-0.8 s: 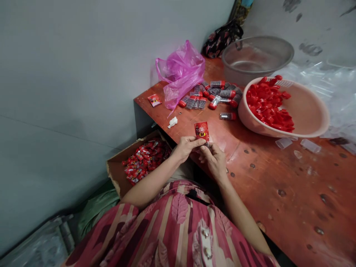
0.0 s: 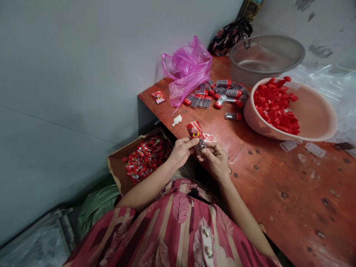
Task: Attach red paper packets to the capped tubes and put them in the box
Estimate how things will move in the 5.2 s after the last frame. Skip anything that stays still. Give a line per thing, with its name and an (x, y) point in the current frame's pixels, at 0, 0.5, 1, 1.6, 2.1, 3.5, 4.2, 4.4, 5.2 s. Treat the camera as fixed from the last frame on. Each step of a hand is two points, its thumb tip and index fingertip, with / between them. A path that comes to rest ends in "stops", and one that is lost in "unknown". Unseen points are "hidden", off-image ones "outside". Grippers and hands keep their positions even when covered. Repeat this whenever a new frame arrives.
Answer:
red paper packet: (195, 130) (193, 131) (193, 132) (197, 132) (170, 133) hidden hidden hidden hidden
clear tube with red cap: (200, 142) (199, 144) (199, 145) (201, 145) (179, 137) hidden hidden hidden hidden
red paper packet: hidden hidden hidden hidden (205, 139) (204, 139) (191, 131) (197, 132) (206, 131)
clear tube with red cap: (233, 116) (233, 116) (233, 116) (233, 116) (233, 116) (233, 115) (209, 139) (204, 144) (209, 144)
left hand: (199, 139)/(200, 142) (198, 140)/(200, 142) (199, 139)/(198, 142) (202, 143)/(203, 146) (177, 140)/(182, 140) (204, 139)/(202, 143) (190, 129)/(190, 132) (196, 130)/(196, 133) (210, 140)/(211, 142)
right hand: (203, 149)/(204, 145) (203, 151)/(204, 147) (203, 153)/(204, 149) (205, 152)/(207, 150) (195, 147)/(199, 145) (220, 118)/(227, 122) (206, 144)/(210, 138) (203, 154)/(208, 146) (209, 150)/(211, 148)

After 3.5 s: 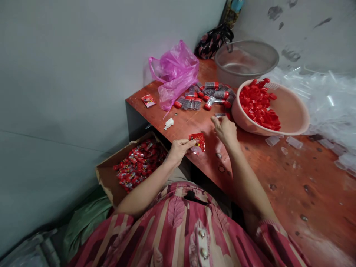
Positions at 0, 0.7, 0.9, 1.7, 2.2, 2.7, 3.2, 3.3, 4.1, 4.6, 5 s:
red paper packet: (197, 142) (183, 134) (189, 135) (198, 133) (196, 135) (190, 134) (192, 136) (192, 138) hidden hidden hidden
clear tube with red cap: (222, 116) (199, 141) (197, 147) (203, 147) (200, 145) (197, 146) (198, 150) (197, 149) hidden hidden hidden
red paper packet: hidden hidden hidden hidden hidden hidden hidden hidden (200, 141) (200, 137) (191, 139)
clear tube with red cap: (210, 103) (210, 103) (210, 103) (210, 103) (210, 103) (210, 103) (210, 103) (210, 103) (210, 103) (210, 103) (209, 112)
left hand: (197, 142)/(195, 145) (183, 132)/(182, 135) (188, 133)/(189, 135) (203, 143)/(204, 144) (201, 142)/(202, 146) (196, 141)/(196, 144) (198, 145)/(200, 148) (199, 148)/(200, 151) (201, 144)/(203, 141) (199, 142)/(198, 135) (191, 138)/(190, 142)
right hand: (210, 120)/(218, 123) (199, 147)/(203, 139) (197, 156)/(201, 148) (202, 152)/(204, 150) (200, 150)/(202, 148) (202, 154)/(204, 148) (201, 154)/(203, 151) (201, 152)/(203, 149) (211, 147)/(211, 150) (203, 137)/(206, 131) (208, 108)/(202, 103)

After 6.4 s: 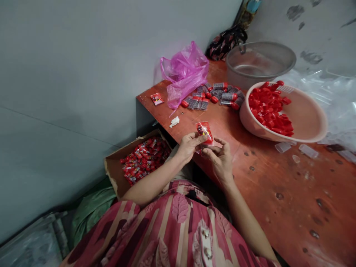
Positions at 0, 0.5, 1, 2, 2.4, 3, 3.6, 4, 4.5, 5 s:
red paper packet: (204, 131) (205, 133) (203, 133) (198, 128) (198, 128) (205, 130) (200, 133) (200, 137) (185, 142) hidden
clear tube with red cap: (205, 142) (206, 143) (205, 144) (202, 142) (203, 144) (206, 145) (204, 146) (203, 148) (188, 152) hidden
left hand: (207, 136)/(207, 136) (208, 140)/(209, 141) (206, 141)/(206, 145) (199, 135)/(202, 139) (199, 136)/(205, 139) (204, 136)/(203, 146) (206, 136)/(206, 143) (207, 143)/(207, 149) (187, 148)/(191, 151) (201, 148)/(202, 140)
right hand: (205, 150)/(214, 140) (205, 148)/(214, 137) (202, 149)/(211, 139) (205, 149)/(208, 147) (208, 147)/(206, 149) (205, 150)/(201, 153) (205, 151)/(201, 154) (203, 151)/(202, 152) (187, 154)/(195, 150) (212, 143)/(213, 147)

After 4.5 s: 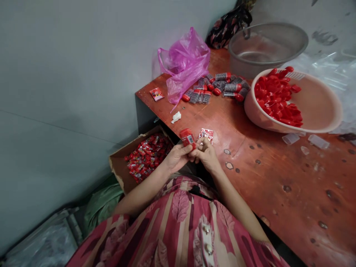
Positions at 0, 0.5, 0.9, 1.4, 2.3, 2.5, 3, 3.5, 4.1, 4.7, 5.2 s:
red paper packet: (206, 136) (206, 136) (207, 134) (204, 127) (200, 129) (198, 128) (205, 136) (207, 153) (208, 142) (208, 135) (217, 134)
clear tube with red cap: hidden hidden hidden hidden hidden hidden hidden (240, 146) (239, 138) (225, 153) (221, 146)
clear tube with red cap: hidden hidden hidden hidden (226, 103) (219, 113) (216, 120) stops
clear tube with red cap: hidden hidden hidden hidden hidden (219, 97) (220, 108) stops
left hand: (190, 144)/(195, 147) (205, 144)/(205, 135) (208, 137)/(211, 135) (204, 134)/(198, 143) (200, 129)/(194, 138) (198, 127)/(199, 132) (206, 136)/(205, 140) (210, 154)/(208, 154) (210, 144)/(205, 149) (207, 131)/(208, 134) (218, 132)/(216, 134)
right hand: (191, 150)/(199, 145) (216, 137)/(217, 142) (218, 134)/(219, 135) (208, 126)/(210, 122) (225, 92)/(229, 85) (219, 102)/(222, 93) (233, 134)/(231, 129) (243, 143)/(238, 138) (242, 137)/(233, 132) (226, 158)/(224, 163) (221, 154)/(219, 159)

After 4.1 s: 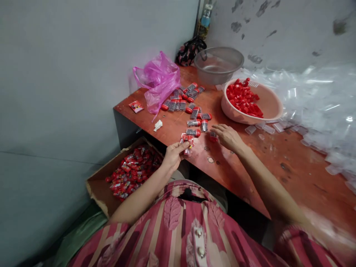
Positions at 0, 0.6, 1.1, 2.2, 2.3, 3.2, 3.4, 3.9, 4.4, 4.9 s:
red paper packet: (187, 142) (187, 136) (194, 134) (191, 135) (189, 137) hidden hidden hidden hidden hidden
clear tube with red cap: (214, 135) (203, 149) (199, 144) (195, 143) (193, 145) hidden hidden hidden hidden hidden
red paper packet: hidden hidden hidden hidden hidden (189, 142) (190, 140) (184, 141) (182, 138) (178, 135)
clear tube with red cap: (193, 133) (193, 133) (193, 133) (193, 133) (193, 133) (193, 133) (193, 133) (191, 131) (208, 135) (198, 142)
left hand: (189, 143)/(187, 149) (186, 133)/(188, 135) (194, 131)/(194, 134) (196, 139)/(196, 144) (197, 142)/(197, 147) (187, 140)/(188, 138) (189, 140)/(190, 137) (185, 140)/(184, 145) (182, 137)/(182, 141) (177, 132)/(177, 135)
right hand: (215, 134)/(208, 131) (205, 152)/(204, 158) (201, 150)/(200, 155) (197, 147)/(198, 144) (196, 146)/(198, 145) (199, 141)/(198, 144) (195, 137)/(197, 134) (189, 134)/(188, 130) (212, 134)/(211, 131) (197, 147)/(198, 146)

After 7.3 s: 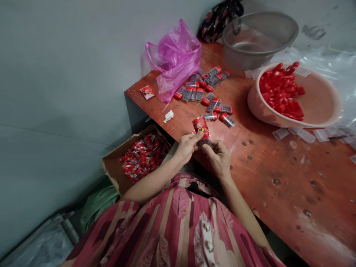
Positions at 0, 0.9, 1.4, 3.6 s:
red paper packet: (201, 128) (203, 128) (200, 122) (216, 140)
clear tube with red cap: (205, 141) (206, 142) (202, 143) (229, 152)
left hand: (204, 133)/(206, 138) (200, 129)/(201, 135) (198, 121)/(197, 127) (217, 138)/(212, 140)
right hand: (205, 146)/(207, 144) (207, 146)/(208, 145) (204, 149)/(204, 145) (231, 137)/(232, 134)

